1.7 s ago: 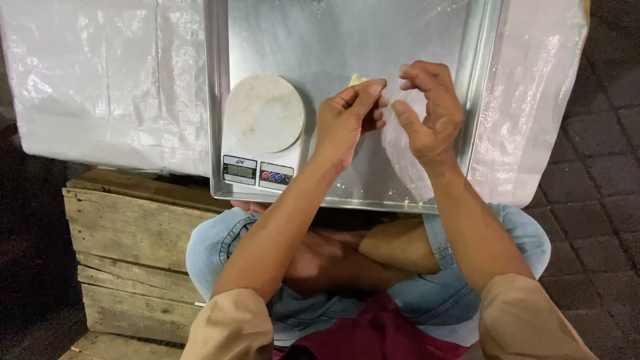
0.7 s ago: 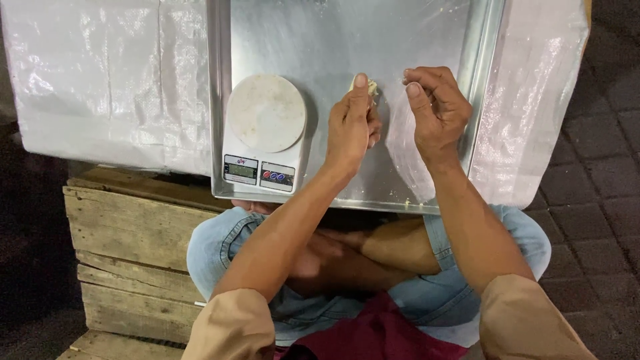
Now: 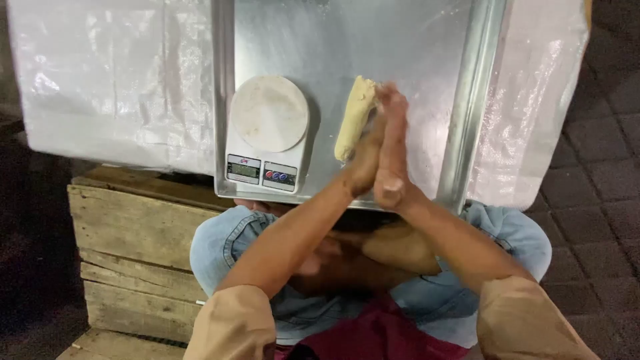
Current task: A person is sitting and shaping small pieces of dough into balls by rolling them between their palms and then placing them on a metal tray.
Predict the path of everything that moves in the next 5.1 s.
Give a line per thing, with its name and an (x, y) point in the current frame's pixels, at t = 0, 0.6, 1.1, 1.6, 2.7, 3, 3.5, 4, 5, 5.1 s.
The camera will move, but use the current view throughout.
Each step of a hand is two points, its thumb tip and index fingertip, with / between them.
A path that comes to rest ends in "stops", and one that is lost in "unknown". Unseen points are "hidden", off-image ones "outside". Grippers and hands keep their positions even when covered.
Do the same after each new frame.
pale yellow dough log: (354, 118) (354, 118) (354, 118) (354, 118) (354, 118) (354, 118) (354, 118) (354, 118) (354, 118) (324, 133)
small dough piece: hidden hidden hidden hidden hidden (376, 109) (373, 51) outside stops
left hand: (397, 110)/(410, 126) (404, 119)/(411, 105) (388, 109)/(415, 80) (379, 112)/(393, 78) (369, 103)/(376, 86) (369, 96)/(376, 80) (305, 64)/(300, 46) (255, 53)/(257, 38) (268, 51)/(269, 36) (275, 57)/(280, 41)
right hand: (405, 184)/(402, 91) (417, 152)/(429, 77) (414, 156)/(436, 88) (418, 151)/(434, 79) (380, 108)/(385, 85) (371, 110)/(374, 92) (371, 56)/(374, 43) outside (321, 101)/(326, 71) (325, 125)/(342, 87)

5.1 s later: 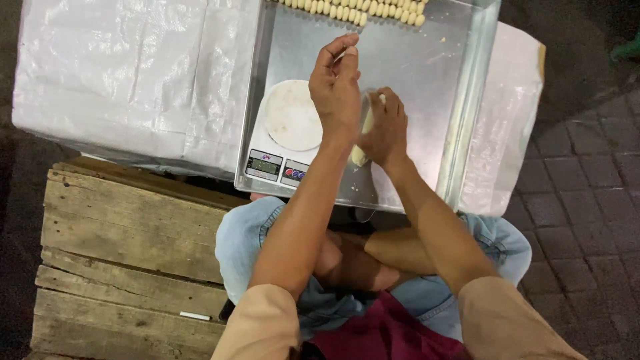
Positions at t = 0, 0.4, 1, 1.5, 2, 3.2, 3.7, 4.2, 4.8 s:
pale yellow dough log: (366, 128) (386, 148) (392, 173) (395, 152) (398, 131) hidden (390, 171) (394, 152) (399, 130)
left hand: (352, 52)/(356, 40) (383, 119)/(378, 101) (380, 186)/(379, 169) (388, 169)/(396, 132) (408, 108)/(403, 81) (395, 155)/(396, 128) (385, 189)/(384, 161) (403, 142)/(395, 117) (416, 77)/(404, 54)
right hand: (351, 128)/(371, 95) (376, 161)/(402, 136) (397, 188)/(412, 177) (402, 154)/(408, 134) (417, 100)/(430, 78) (404, 152)/(415, 129) (395, 183)/(415, 159) (410, 141)/(426, 120) (429, 72)/(445, 57)

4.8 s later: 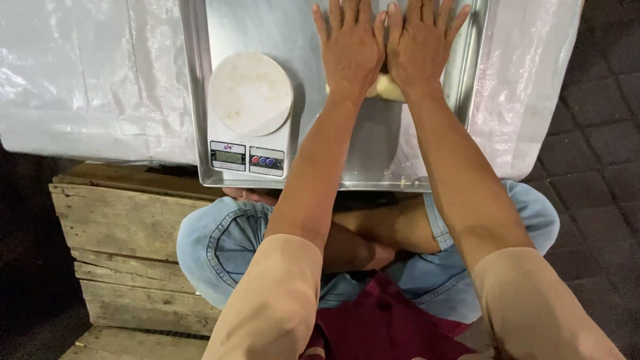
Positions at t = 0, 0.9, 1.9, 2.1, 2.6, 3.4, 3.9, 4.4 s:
pale yellow dough log: (380, 87) (367, 149) (375, 133) (371, 140) (374, 135) (377, 93) (379, 109) (382, 125)
left hand: (382, 16)/outside (369, 153)/(349, 123) (362, 103)/(348, 70) (358, 117)/(342, 86) (370, 132)/(358, 100) (366, 36)/outside (356, 97)/(344, 63) (387, 127)/(382, 94)
right hand: (394, 7)/outside (376, 147)/(397, 115) (394, 102)/(418, 66) (390, 124)/(414, 88) (376, 138)/(396, 109) (393, 44)/(419, 7) (406, 98)/(426, 62) (388, 129)/(402, 98)

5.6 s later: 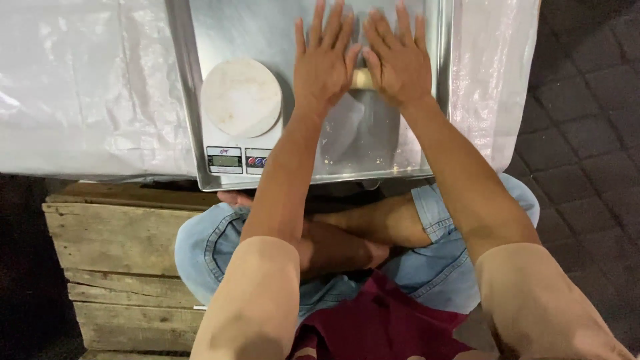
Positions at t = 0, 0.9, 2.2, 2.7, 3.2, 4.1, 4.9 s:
pale yellow dough log: (362, 79) (365, 130) hidden (362, 110) (363, 133) (360, 88) (364, 131)
left hand: (358, 48)/(350, 13) (364, 139)/(356, 111) unknown
right hand: (366, 51)/(365, 21) (371, 139)/(375, 111) unknown

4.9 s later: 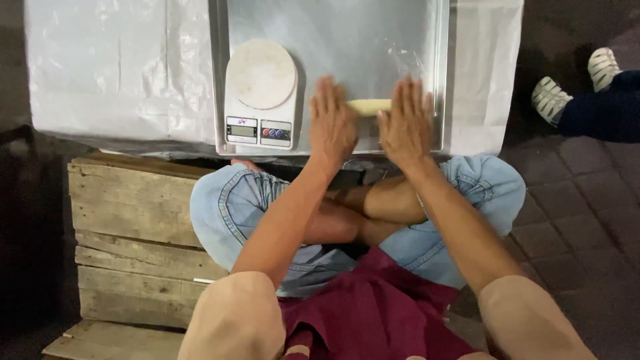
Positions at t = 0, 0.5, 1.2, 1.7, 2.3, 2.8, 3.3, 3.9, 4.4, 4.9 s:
pale yellow dough log: (369, 106) (368, 85) (367, 99) (366, 101) (364, 65) (363, 66) (365, 106) (366, 120) (363, 116) (348, 116)
white digital kitchen scale: (261, 92) (261, 92) (261, 92) (261, 92) (261, 92) (261, 92) (261, 92) (261, 102) (270, 102) (270, 102)
left hand: (354, 114)/(341, 88) (366, 66)/(360, 42) (354, 94)/(347, 70) (355, 112)/(350, 87) (360, 29)/outside (365, 26)/outside (331, 114)/(335, 96) (276, 64)/(225, 49) (310, 90)/(304, 60) (398, 121)/(398, 112)
right hand: (378, 111)/(394, 84) (372, 60)/(383, 34) (381, 96)/(386, 67) (367, 109)/(376, 80) (353, 18)/outside (356, 12)/outside (396, 111)/(390, 95) (413, 124)/(405, 105) (414, 123)/(415, 112) (404, 117)/(406, 109)

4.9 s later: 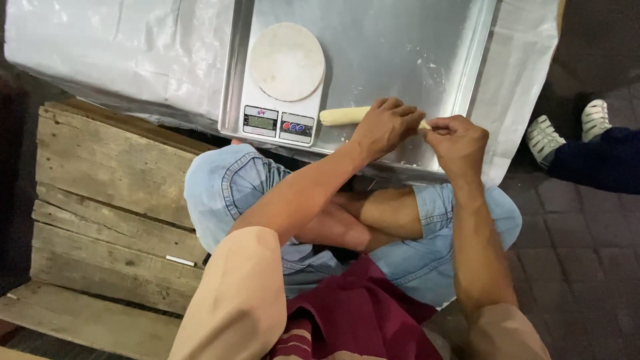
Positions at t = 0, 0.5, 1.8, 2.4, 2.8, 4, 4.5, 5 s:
pale yellow dough log: (366, 115) (366, 115) (396, 88) stops
small dough piece: hidden (437, 126) (389, 86) (389, 76) (389, 68) (397, 65) (396, 75) (399, 72)
left hand: (417, 132)/(418, 122) (420, 132)/(419, 124) (276, 52)/(286, 37) (296, 51)/(294, 51) (384, 67)/(383, 60) (397, 63)/(395, 55) (396, 64)/(395, 70) (400, 63)/(396, 62)
right hand: (426, 130)/(430, 122) (430, 127)/(442, 119) (391, 86)/(391, 79) (378, 90)/(381, 82) (388, 77)/(392, 69) (392, 75)/(402, 61) (396, 76)/(403, 66) (400, 78)/(404, 71)

